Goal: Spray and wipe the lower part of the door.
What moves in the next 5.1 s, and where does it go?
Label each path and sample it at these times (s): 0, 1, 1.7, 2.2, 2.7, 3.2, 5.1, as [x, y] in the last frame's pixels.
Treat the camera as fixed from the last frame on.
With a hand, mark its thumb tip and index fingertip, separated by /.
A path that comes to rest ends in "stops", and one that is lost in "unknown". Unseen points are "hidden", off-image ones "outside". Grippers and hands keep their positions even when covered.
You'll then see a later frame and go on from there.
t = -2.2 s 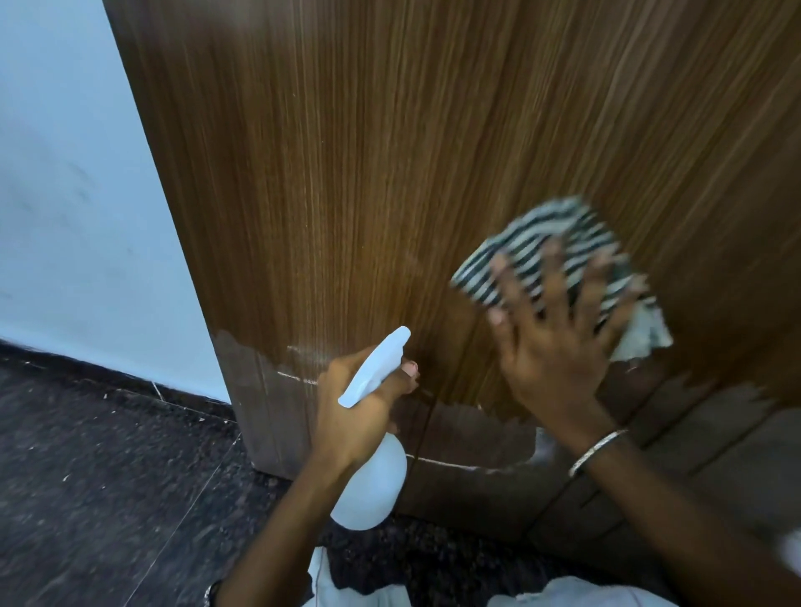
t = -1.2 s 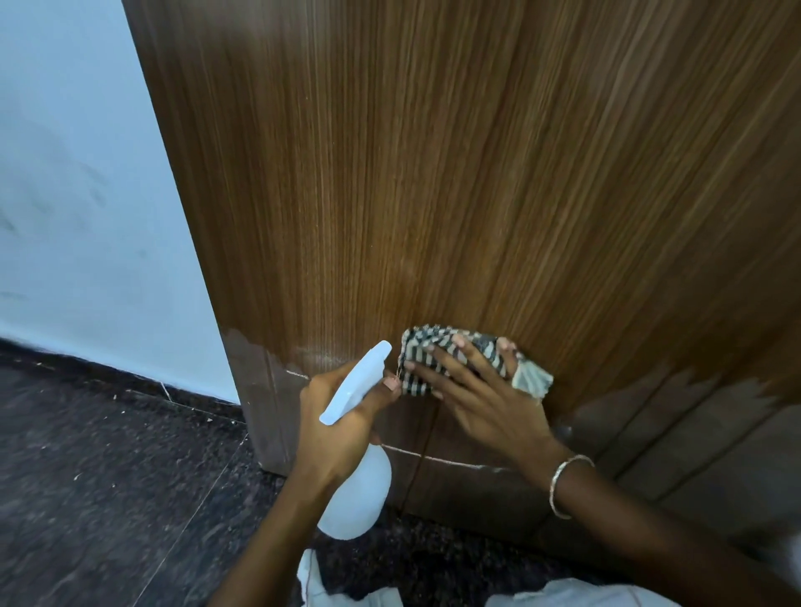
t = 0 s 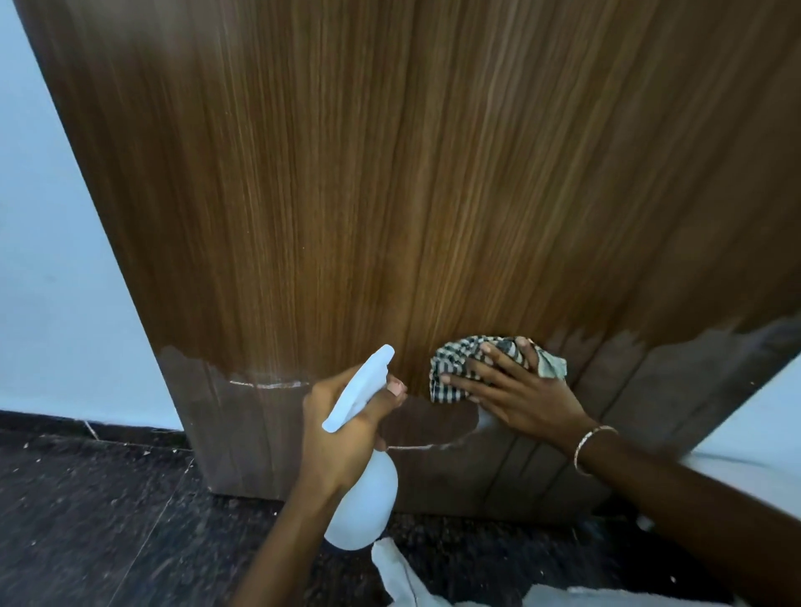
white spray bottle: [363, 459] [501, 437] [480, 432] [477, 435] [507, 438] [528, 440] [545, 481]
black and white striped cloth: [488, 364] [736, 221] [619, 230] [623, 212] [684, 257] [611, 381] [697, 390]
left hand: [395, 383]/[395, 374] [532, 368]/[530, 362] [505, 367]/[493, 360] [480, 387]/[495, 369] [514, 387]/[528, 373] [532, 393]/[549, 381] [557, 434]/[580, 432]
right hand: [480, 385]/[452, 367] [676, 240]/[716, 192] [563, 261]/[582, 212] [571, 243]/[591, 192] [628, 282]/[647, 237] [583, 398]/[574, 371] [686, 376]/[719, 362]

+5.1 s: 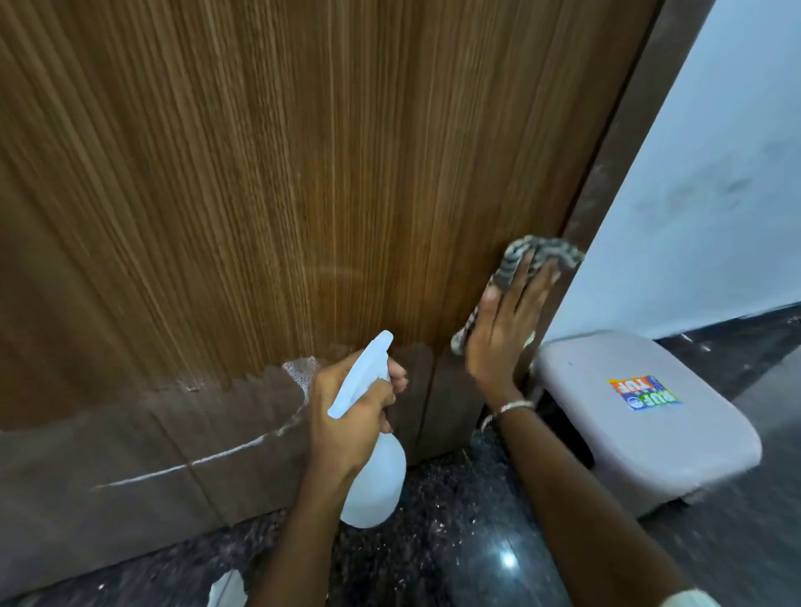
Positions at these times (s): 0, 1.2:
white spray bottle: [373, 442] [339, 487]
black and white striped cloth: [522, 282] [519, 301]
left hand: [383, 379]/[401, 370] [362, 437]/[375, 436]
right hand: [507, 269]/[538, 246] [495, 301]/[527, 284]

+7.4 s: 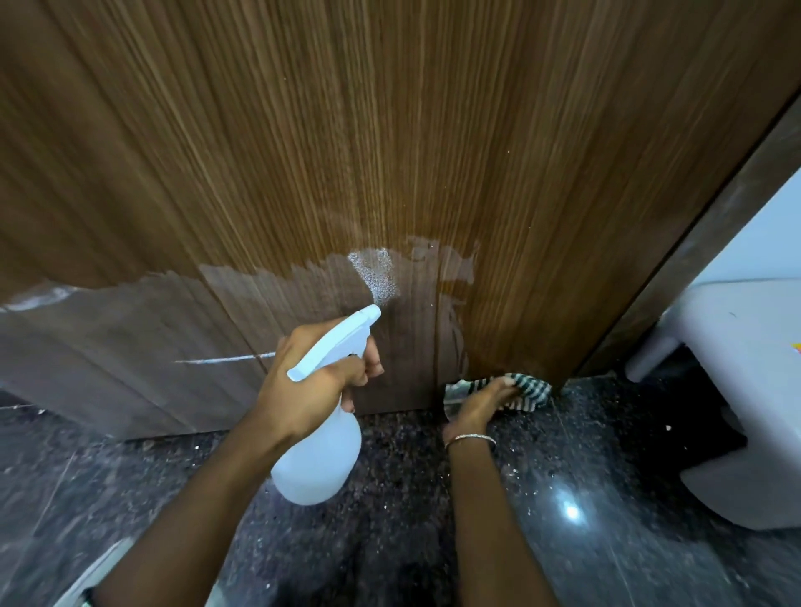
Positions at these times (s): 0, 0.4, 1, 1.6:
white spray bottle: [324, 421] [328, 413] [326, 410] [301, 403]
black and white striped cloth: [501, 393] [530, 240] [479, 315] [463, 318]
left hand: [360, 370]/[378, 367] [359, 364]/[379, 359] [358, 362]/[379, 358] [332, 359]/[356, 349]
right hand: [512, 374]/[516, 382] [470, 241]/[517, 211] [428, 325]/[443, 286] [440, 340]/[417, 316]

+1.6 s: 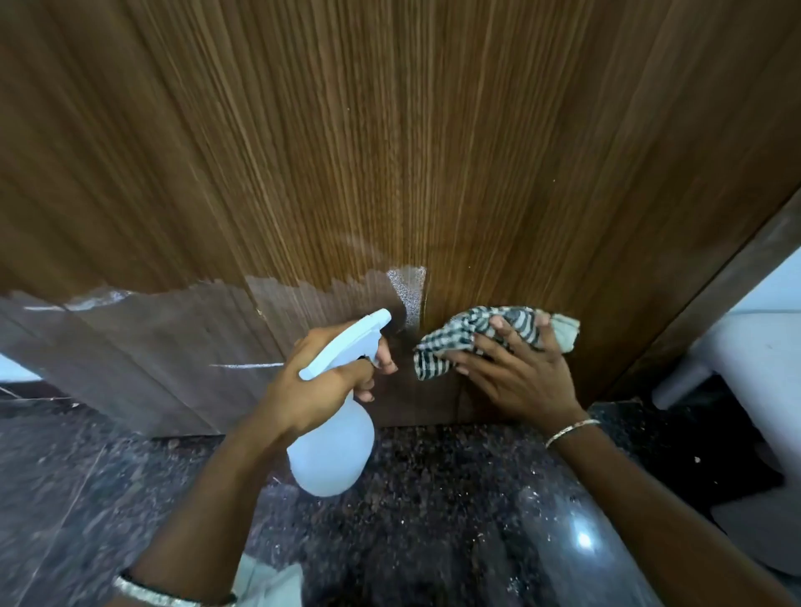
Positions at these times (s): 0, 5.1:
white spray bottle: [335, 414] [257, 470]
black and white striped cloth: [492, 337] [357, 410]
left hand: [366, 372]/[389, 364] [309, 409]/[305, 408]
right hand: [466, 357]/[447, 333] [362, 434]/[340, 428]

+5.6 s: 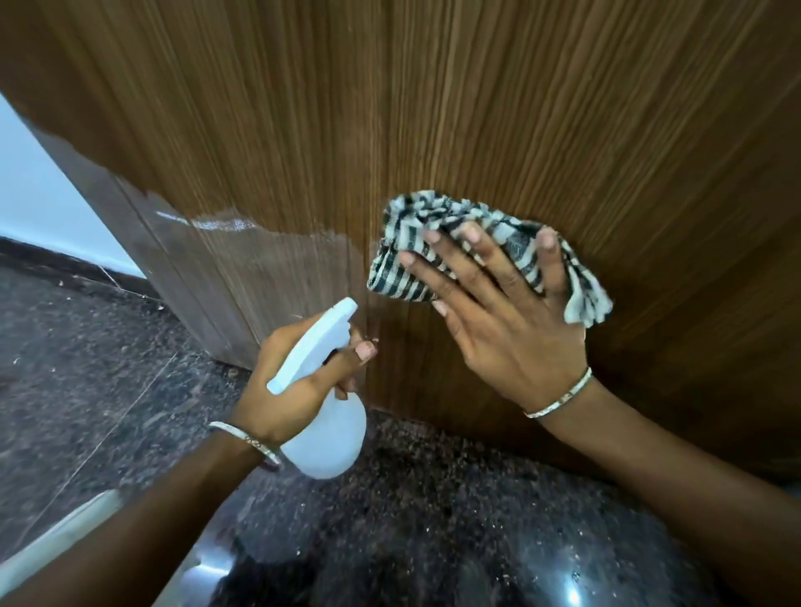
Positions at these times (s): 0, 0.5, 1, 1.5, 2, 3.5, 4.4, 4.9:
white spray bottle: [323, 400] [285, 406] [265, 393] [220, 388] [197, 390] [132, 401] [110, 421] [142, 419]
black and white striped cloth: [482, 253] [473, 305] [438, 375] [398, 233] [402, 152] [290, 333] [294, 307] [332, 375]
left hand: [367, 344]/[365, 351] [351, 343]/[352, 337] [327, 317]/[326, 311] [294, 317]/[296, 291] [255, 305]/[258, 297] [180, 328]/[179, 339] [165, 343]/[159, 361] [197, 351]/[191, 361]
right hand: [450, 295]/[424, 248] [459, 328]/[424, 293] [442, 385]/[401, 364] [379, 273]/[341, 226] [373, 206]/[333, 135] [291, 356]/[249, 333] [314, 323]/[249, 305] [340, 390]/[307, 371]

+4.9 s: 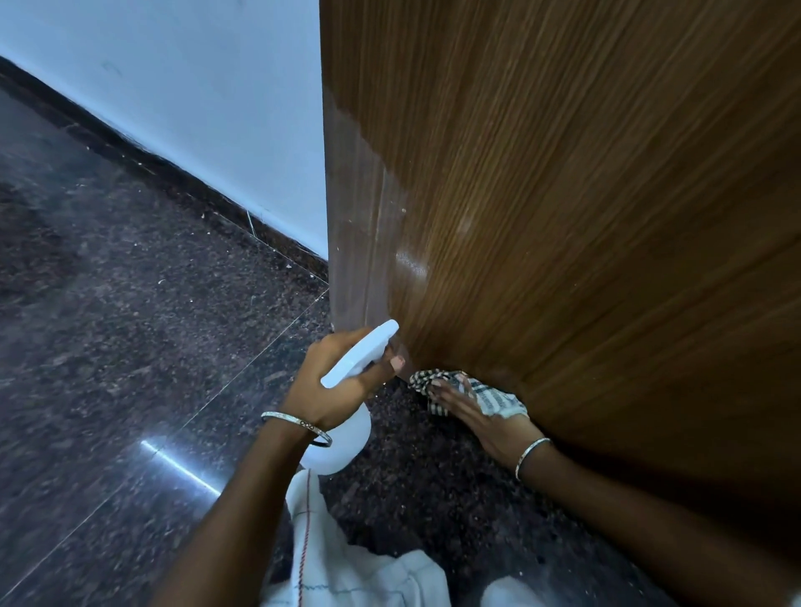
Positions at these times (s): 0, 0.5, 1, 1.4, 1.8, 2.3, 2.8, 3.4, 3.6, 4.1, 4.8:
white spray bottle: [342, 408] [321, 411] [316, 407] [283, 408] [253, 412] [227, 410] [230, 410] [242, 400] [242, 398] [234, 391] [235, 300]
black and white striped cloth: [464, 393] [449, 392] [488, 421] [383, 346] [414, 370] [350, 327] [341, 318] [371, 218] [357, 321] [365, 169] [379, 162]
left hand: [401, 355]/[392, 362] [384, 359]/[366, 375] [380, 358]/[367, 369] [344, 354]/[333, 366] [309, 353]/[293, 371] [284, 353]/[270, 372] [288, 355]/[270, 374] [296, 345]/[281, 361] [297, 342]/[283, 358] [286, 331]/[274, 348] [282, 209]/[269, 241]
right hand: [468, 410]/[441, 381] [455, 407]/[435, 385] [485, 436]/[465, 411] [380, 366]/[354, 338] [420, 390]/[393, 365] [350, 350]/[328, 320] [327, 341]/[311, 308] [371, 254]/[327, 210] [354, 345]/[324, 313] [357, 210]/[315, 151] [362, 205]/[318, 136]

